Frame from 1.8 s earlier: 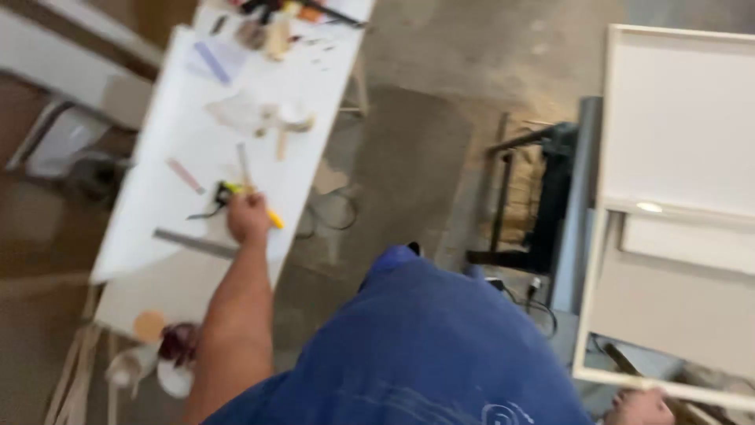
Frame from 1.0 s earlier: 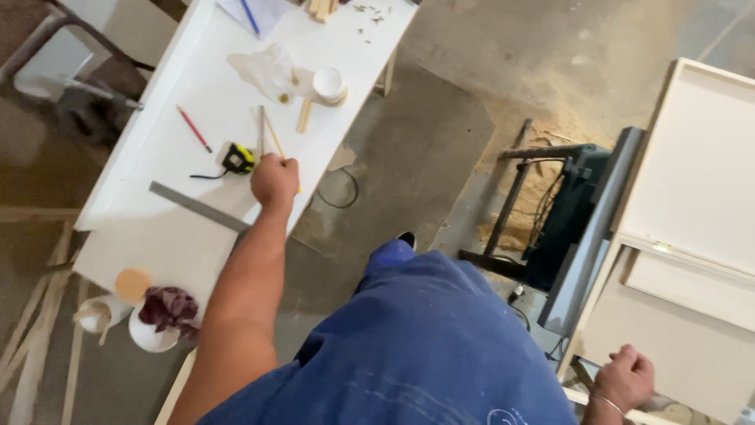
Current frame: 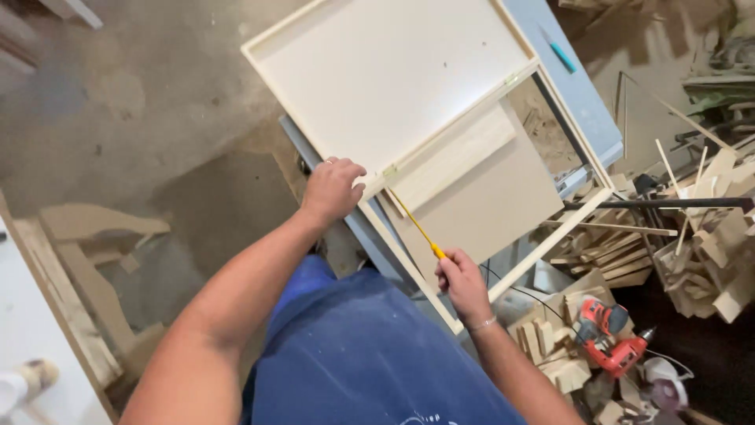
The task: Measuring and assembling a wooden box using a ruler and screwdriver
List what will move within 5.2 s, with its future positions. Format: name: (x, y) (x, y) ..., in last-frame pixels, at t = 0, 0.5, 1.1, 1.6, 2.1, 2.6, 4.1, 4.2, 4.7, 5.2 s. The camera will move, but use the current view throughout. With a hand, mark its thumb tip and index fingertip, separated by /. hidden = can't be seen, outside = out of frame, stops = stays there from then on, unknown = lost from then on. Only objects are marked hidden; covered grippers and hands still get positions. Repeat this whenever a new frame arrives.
yellow screwdriver: (425, 235) (438, 240) (423, 227) (420, 206) (428, 196) (468, 210) (444, 193) stops
left hand: (362, 187)/(363, 175) (372, 180)/(372, 175) (371, 164)/(370, 161) (379, 167)/(379, 162) (384, 159)/(385, 155) (362, 173)/(360, 168) outside outside outside outside
right hand: (444, 260)/(435, 258) (442, 274)/(435, 270) (433, 250)/(433, 243) (434, 229)/(436, 220) (445, 220)/(445, 210) (482, 229)/(488, 225) (182, 332)/(184, 329) (155, 363)/(151, 357) (153, 362)/(160, 356) (77, 407)/(91, 392)

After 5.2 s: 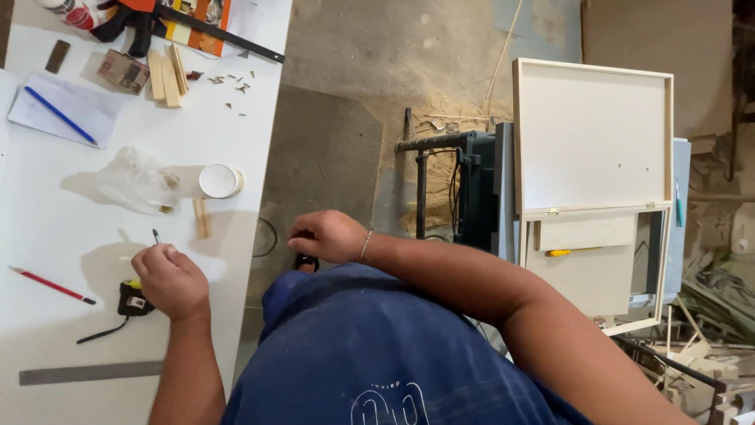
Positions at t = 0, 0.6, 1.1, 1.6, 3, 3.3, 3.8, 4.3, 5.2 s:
brown-handled screwdriver: (159, 248) (385, 227) (578, 302) (619, 310) (624, 240) (618, 236) stops
left hand: (167, 251)/(167, 251) (368, 193)/(371, 195) (543, 243)/(542, 244) (603, 252)/(602, 252) (551, 222)/(555, 220) stops
right hand: (288, 243)/(293, 238) (389, 262)/(372, 243) (591, 329)/(598, 316) (637, 345)/(644, 334) (631, 251)/(633, 246) (623, 247)/(626, 242) stops

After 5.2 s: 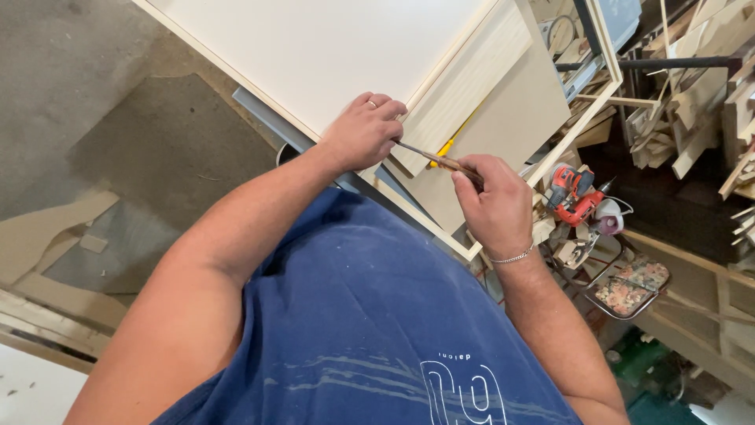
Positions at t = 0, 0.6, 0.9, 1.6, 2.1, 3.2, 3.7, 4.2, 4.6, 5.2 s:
brown-handled screwdriver: (444, 161) (437, 160) (437, 154) (440, 157) (451, 195) (462, 196) (462, 197) (462, 186) (456, 164) (448, 157)
small screw: hidden hidden hidden hidden (382, 172) (396, 168) (393, 169) (393, 154) hidden hidden
left hand: (392, 144)/(391, 140) (394, 143)/(395, 138) (388, 142)/(396, 136) (392, 139)/(392, 137) (376, 174)/(381, 169) (389, 171)/(400, 165) (384, 170)/(395, 166) (389, 156)/(392, 153) (389, 136)/(395, 139) (381, 135)/(391, 139)
right hand: (456, 173)/(459, 161) (447, 174)/(450, 162) (450, 168)/(453, 154) (455, 169)/(457, 158) (478, 210)/(482, 197) (489, 210)/(492, 200) (486, 215)/(491, 205) (487, 202)/(492, 192) (477, 181)/(478, 173) (470, 173)/(472, 165)

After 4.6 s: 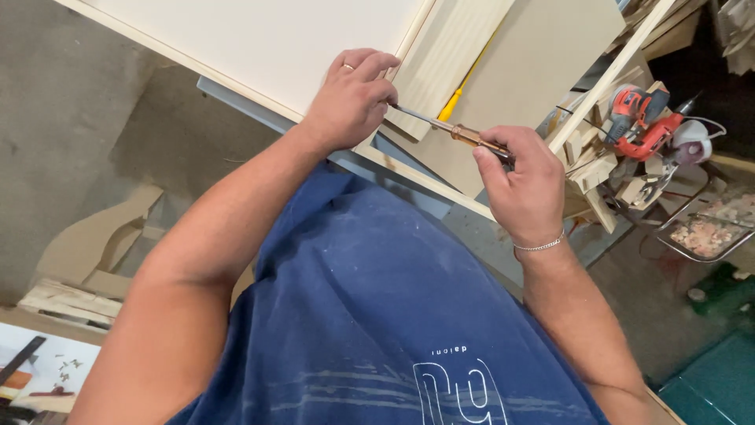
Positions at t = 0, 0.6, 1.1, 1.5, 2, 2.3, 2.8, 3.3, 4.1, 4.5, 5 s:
brown-handled screwdriver: (454, 130) (444, 122) (439, 124) (437, 124) (427, 119) (420, 120) (416, 120) (419, 116) stops
left hand: (381, 101)/(389, 103) (373, 102)/(385, 105) (373, 101)/(385, 105) (375, 103)/(387, 104) (376, 99)/(385, 103) (379, 99)/(386, 102) (382, 101)/(389, 102) (382, 99)/(388, 100) (379, 107)/(392, 79) (362, 149)/(356, 138) (358, 152)/(354, 145)
right hand: (482, 148)/(484, 137) (473, 139)/(474, 129) (464, 141)/(465, 133) (462, 139)/(462, 131) (450, 136)/(453, 129) (438, 140)/(443, 124) (433, 137)/(452, 121) (437, 123)/(458, 114) (446, 134)/(458, 111) (433, 129)/(453, 106) (436, 133)/(457, 105)

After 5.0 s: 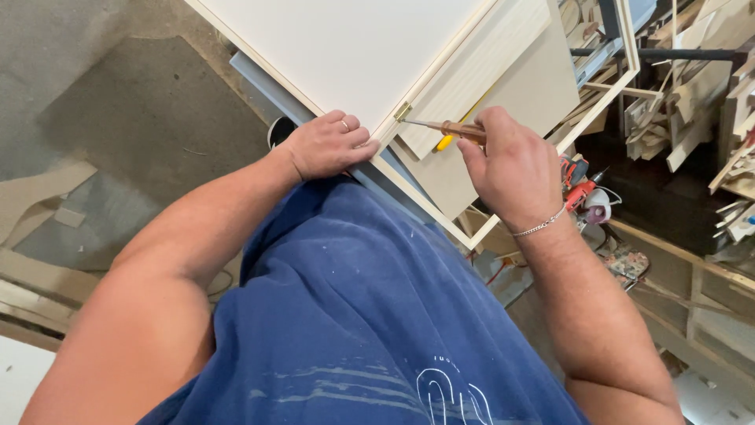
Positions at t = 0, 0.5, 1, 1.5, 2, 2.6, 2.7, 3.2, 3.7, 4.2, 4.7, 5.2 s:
right hand: (459, 145)/(482, 125) (457, 135)/(493, 131) (462, 154)/(477, 116) (457, 142)/(472, 124) (458, 156)/(475, 118) (469, 151)/(452, 136) (453, 128)/(459, 126) (461, 132)/(469, 150) (458, 153)/(472, 120) (489, 148)/(465, 133) (482, 146)/(453, 129) (464, 145)/(464, 126)

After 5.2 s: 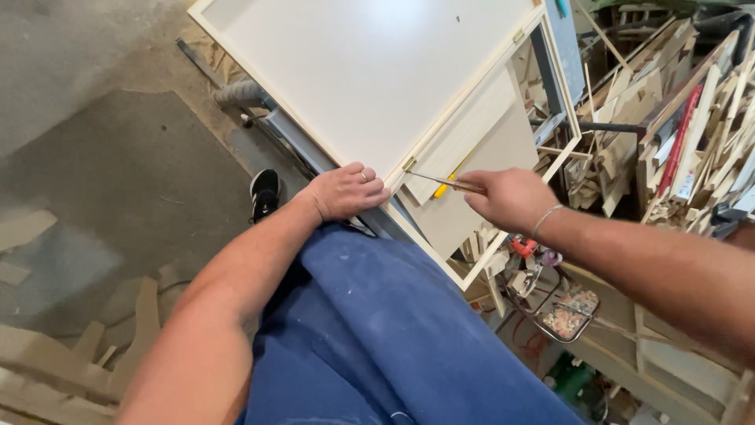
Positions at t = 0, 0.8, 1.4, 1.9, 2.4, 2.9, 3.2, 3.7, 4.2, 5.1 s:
brown-handled screwdriver: (455, 184) (454, 184) (473, 200) (524, 228) (527, 228) (556, 205) (562, 175) (547, 127) (500, 156) (504, 153)
hinged wooden box: (462, 100) (462, 100) (462, 100) (462, 100) (448, 93) (436, 111) stops
left hand: (381, 197)/(379, 196) (384, 196)/(382, 196) (386, 202)/(384, 197) (432, 245)/(431, 233) (465, 271)/(460, 265) (453, 281)/(437, 289) (430, 283)/(416, 291) (488, 214)/(476, 217) (431, 63)/(425, 47) (459, 51)/(459, 53)
right hand: (467, 195)/(463, 181) (481, 194)/(455, 182) (488, 214)/(492, 202) (514, 241)/(517, 252) (517, 234)/(513, 243) (544, 214)/(542, 219) (556, 189)/(557, 195) (554, 137)/(556, 135) (505, 168)/(510, 165) (512, 163)/(511, 161)

